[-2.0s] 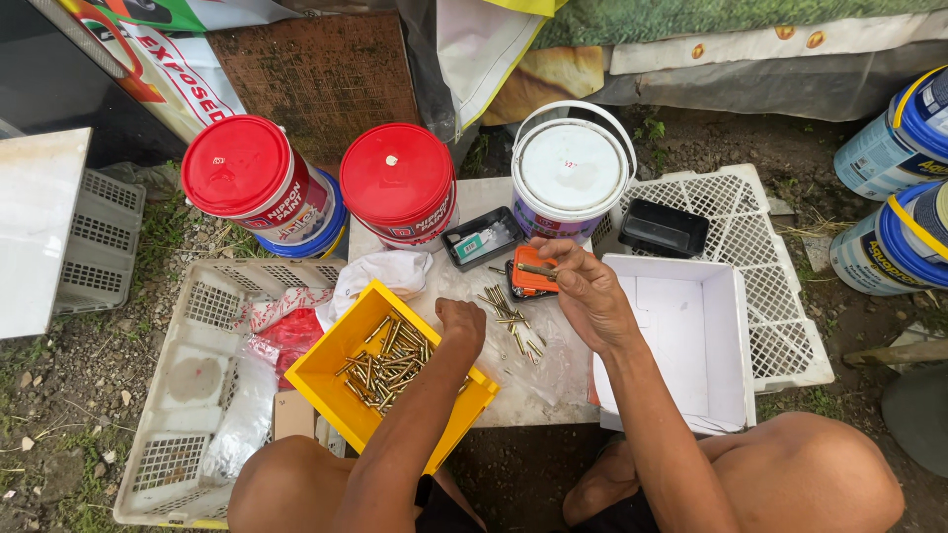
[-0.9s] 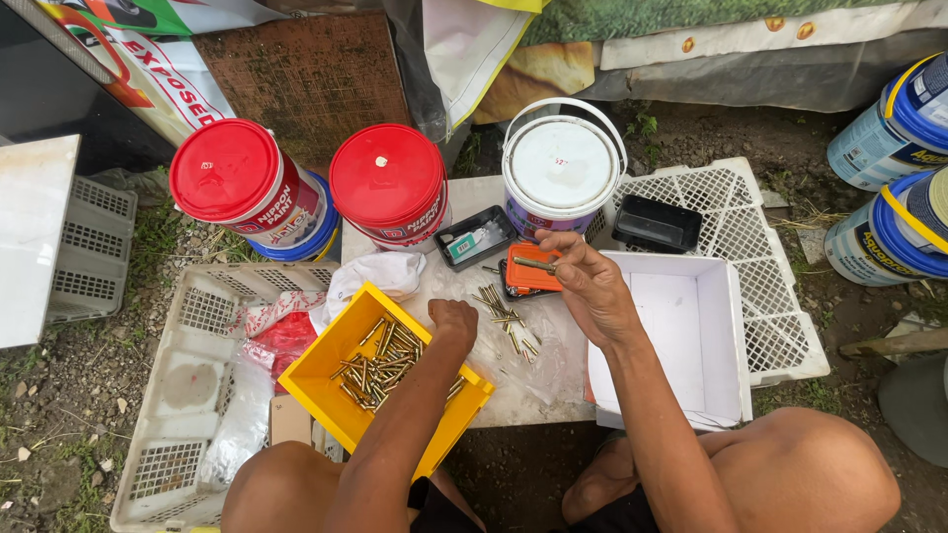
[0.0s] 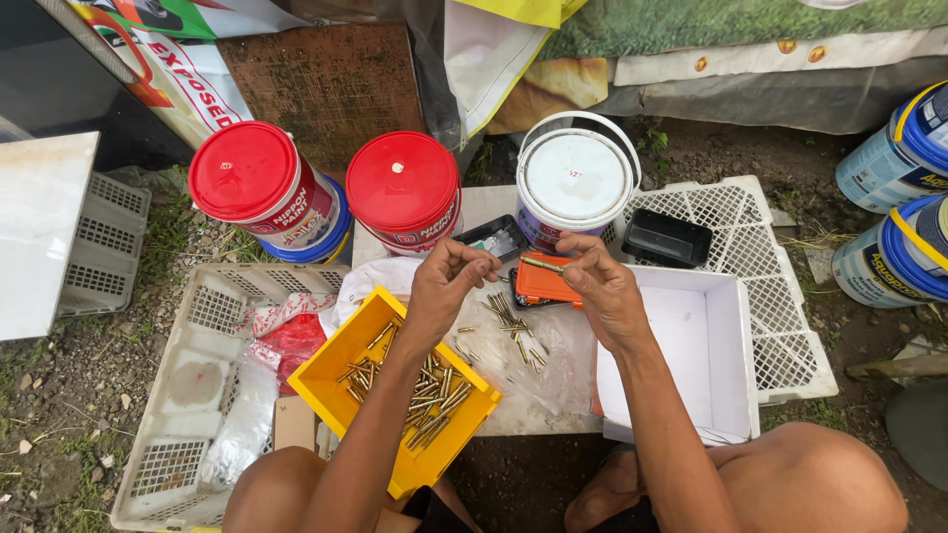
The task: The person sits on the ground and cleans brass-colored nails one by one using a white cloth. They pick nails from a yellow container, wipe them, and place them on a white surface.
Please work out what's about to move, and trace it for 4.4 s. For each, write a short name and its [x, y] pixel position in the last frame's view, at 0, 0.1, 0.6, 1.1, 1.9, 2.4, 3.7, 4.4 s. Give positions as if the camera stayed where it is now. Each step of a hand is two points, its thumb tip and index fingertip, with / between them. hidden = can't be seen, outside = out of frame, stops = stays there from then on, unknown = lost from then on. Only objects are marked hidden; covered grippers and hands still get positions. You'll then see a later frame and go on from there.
left hand: [486, 261]/[482, 260] [486, 257]/[482, 257] [510, 268]/[503, 260] [516, 277]/[510, 265] [515, 274]/[511, 266] [521, 288]/[510, 263] [507, 350]/[507, 355] [508, 352]/[510, 357]
right hand: [566, 270]/[567, 275] [561, 271]/[562, 275] [555, 272]/[555, 276] [549, 276]/[550, 281] [545, 278]/[544, 282] [543, 278]/[543, 286] [574, 270]/[572, 276] [570, 275]/[569, 276]

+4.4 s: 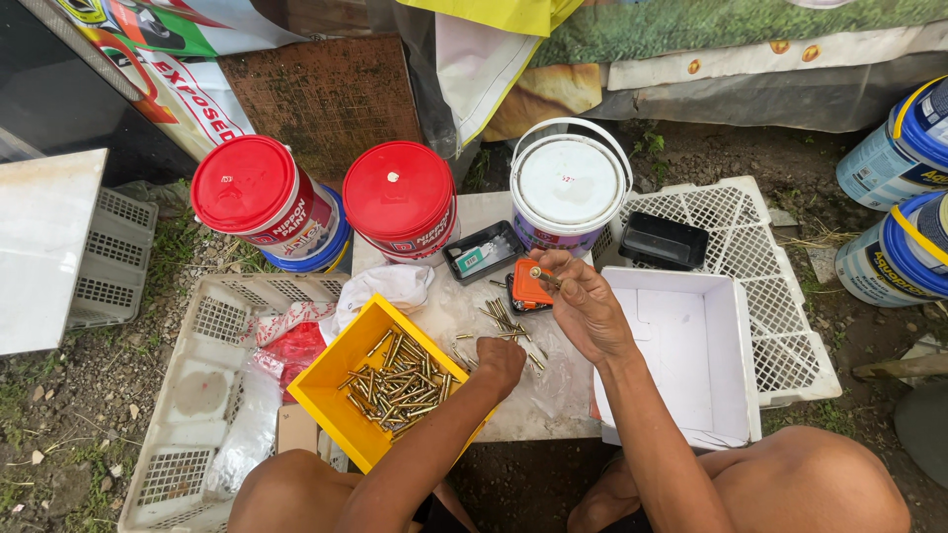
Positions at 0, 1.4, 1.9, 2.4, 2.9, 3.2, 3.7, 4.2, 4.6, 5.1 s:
brass nail-like rod: [545, 278] [519, 286] [515, 284] [512, 280] [512, 285] stops
left hand: [509, 359]/[512, 364] [495, 282]/[498, 271] [486, 281]/[496, 270] [481, 277]/[486, 269] [483, 287]/[496, 277] [477, 281]/[485, 274] [474, 278]/[480, 275] [479, 294]/[489, 279] [474, 282]/[478, 262] [474, 285]/[485, 275]
right hand: [563, 282]/[561, 283] [537, 288]/[539, 293] [537, 286]/[539, 292] [535, 285]/[536, 287] [535, 286]/[535, 292] stops

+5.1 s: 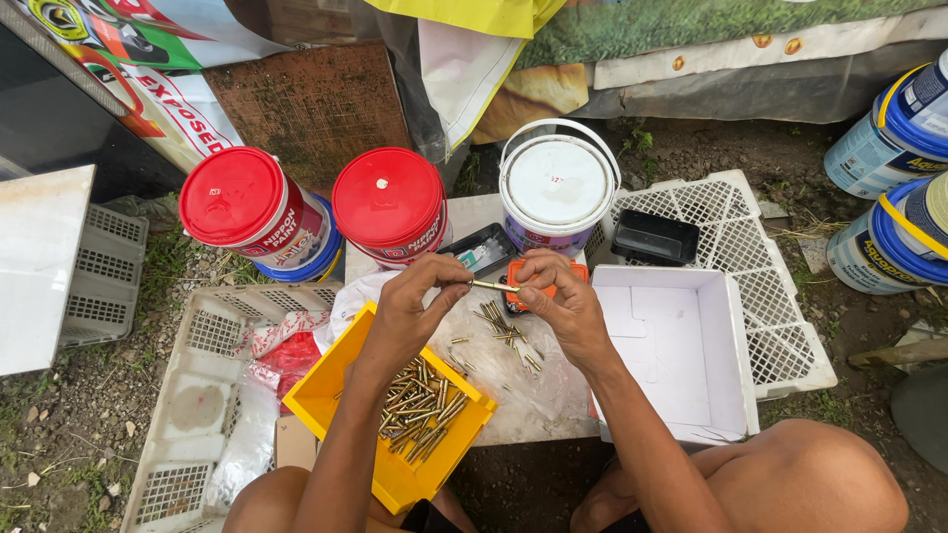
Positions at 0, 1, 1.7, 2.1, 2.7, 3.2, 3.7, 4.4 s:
brass nail-like rod: [495, 286] [505, 303] [496, 297] [509, 307] [505, 305] [507, 302] [515, 316] [511, 316]
left hand: [464, 287]/[474, 277] [476, 310]/[483, 307] [470, 298]/[470, 290] [487, 323]/[488, 303] [482, 316]/[486, 304] [482, 313]/[480, 300] [490, 325]/[498, 315] [490, 325]/[496, 317]
right hand: [521, 289]/[524, 295] [524, 301]/[529, 308] [521, 297]/[527, 301] [533, 302]/[539, 307] [529, 302]/[533, 305] [501, 313]/[504, 294] [506, 320]/[512, 315] [505, 322]/[512, 316]

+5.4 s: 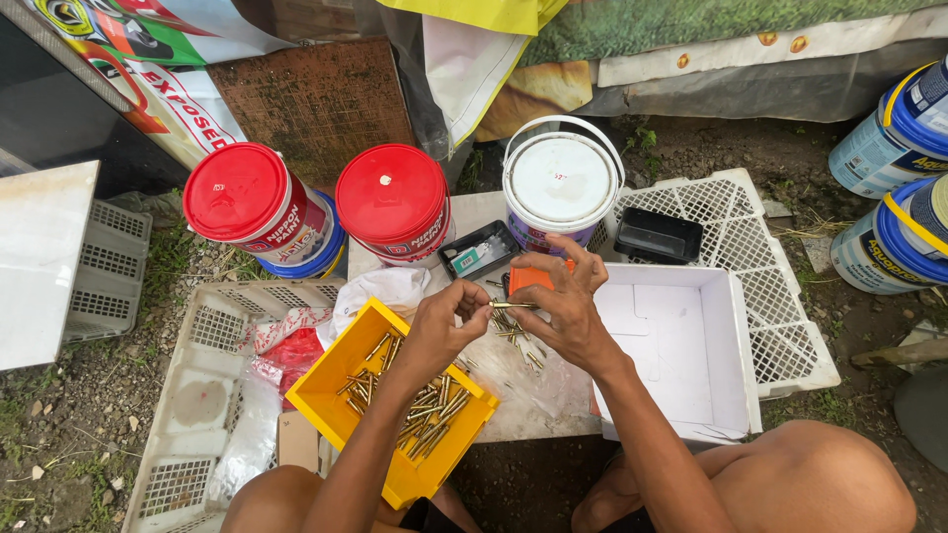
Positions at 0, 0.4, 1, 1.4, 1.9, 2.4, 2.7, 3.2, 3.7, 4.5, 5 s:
brass nail-like rod: [511, 305] [514, 327] [502, 339] [502, 317] [488, 292] [439, 281] [408, 269] [404, 263] [401, 265] [380, 244] [391, 247]
white cloth: [376, 290] [376, 290] [376, 290] [376, 290] [380, 289] [366, 273] [392, 288] [397, 290] [401, 299] [389, 278] [393, 280]
left hand: [490, 310]/[488, 302] [499, 335]/[501, 326] [484, 352]/[491, 346] [465, 313]/[473, 298] [353, 296]/[337, 278] [358, 267]/[347, 267] [393, 291]/[390, 289] [397, 267]/[393, 262] [392, 275]/[389, 266] [386, 242]/[376, 243] [383, 241]/[380, 246]
right hand: [505, 306]/[514, 304] [511, 332]/[514, 327] [504, 347]/[505, 342] [502, 323]/[504, 319] [491, 298]/[491, 297] [441, 278]/[434, 272] [404, 278]/[405, 268] [405, 267]/[410, 257] [396, 260]/[397, 250] [399, 260]/[385, 243] [396, 277]/[393, 246]

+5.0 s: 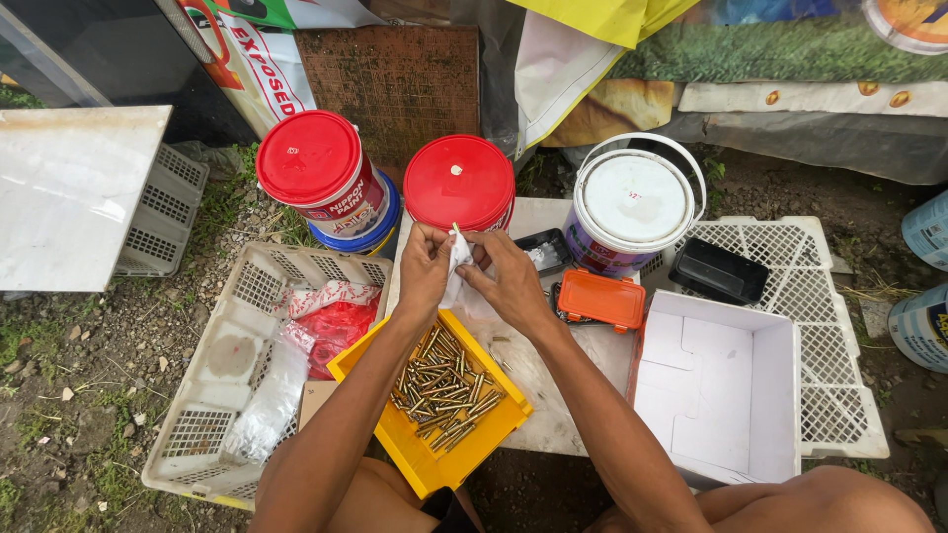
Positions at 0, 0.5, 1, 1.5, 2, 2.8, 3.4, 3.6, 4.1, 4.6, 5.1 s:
brass nail-like rod: [459, 240] [471, 243] [492, 252] [493, 250] [490, 255] [505, 256] [516, 258] [507, 262] [462, 306] hidden hidden
white cloth: [461, 274] [467, 274] [473, 270] [465, 275] [483, 280] [500, 257] [481, 265] [473, 297] [421, 295] [414, 299] [410, 307]
left hand: [451, 232]/[447, 236] [460, 239]/[452, 234] [476, 271]/[469, 246] [457, 252]/[449, 243] [477, 246]/[464, 240] [494, 250]/[477, 245] [495, 274]/[491, 265] [459, 277]/[465, 266] [400, 305]/[400, 294] [408, 302]/[400, 295] [424, 308]/[430, 302]
right hand: [460, 271]/[463, 239] [471, 264]/[470, 241] [488, 259]/[487, 251] [510, 251]/[511, 248] [491, 257]/[493, 248] [498, 262]/[500, 255] [507, 266]/[511, 258] [515, 264]/[515, 256] [467, 306]/[460, 294] [452, 320]/[448, 309] [550, 309]/[545, 303]

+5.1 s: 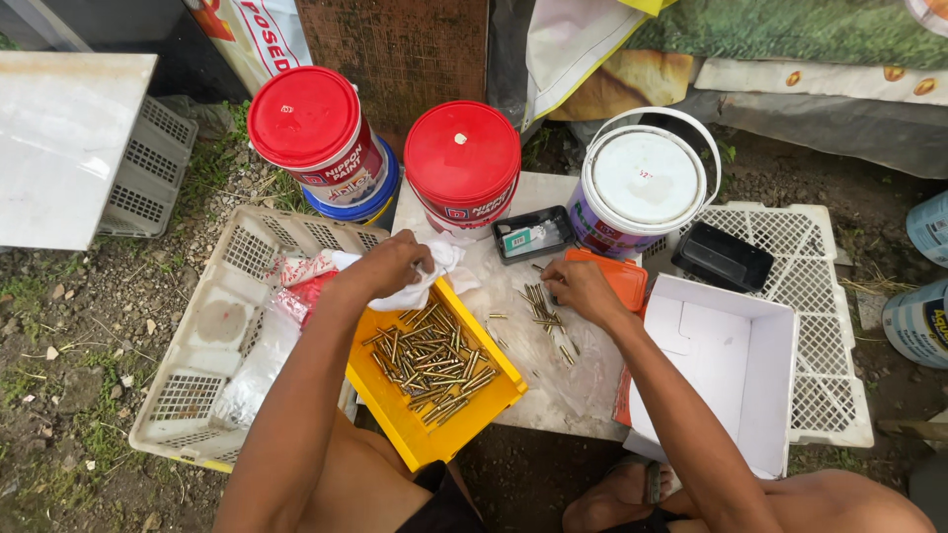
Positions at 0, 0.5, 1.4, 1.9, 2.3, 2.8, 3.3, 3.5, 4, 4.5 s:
white cloth: [406, 278] [416, 276] [386, 273] [406, 276] stops
brass nail-like rod: hidden hidden hidden [537, 280] [581, 273] [626, 278] [620, 282] [615, 283] [589, 298] [588, 302]
small brass tip: hidden hidden hidden hidden hidden [565, 282] [583, 294] [583, 294] hidden hidden
left hand: [419, 280]/[427, 274] [437, 283]/[445, 261] [464, 283]/[471, 275] [494, 317]/[499, 305] [499, 319]/[502, 317] [554, 287]/[562, 276] [574, 298]/[582, 290] [576, 299]/[581, 289] [576, 302]/[578, 293] [565, 296]/[569, 289]
right hand: [548, 288]/[543, 281] [540, 313]/[530, 286] [542, 313]/[534, 308] [537, 283]/[539, 253] [591, 266]/[595, 240] [649, 274]/[657, 263] [653, 277]/[664, 268] [642, 281]/[652, 270] [591, 305]/[595, 290] [600, 308]/[600, 300]

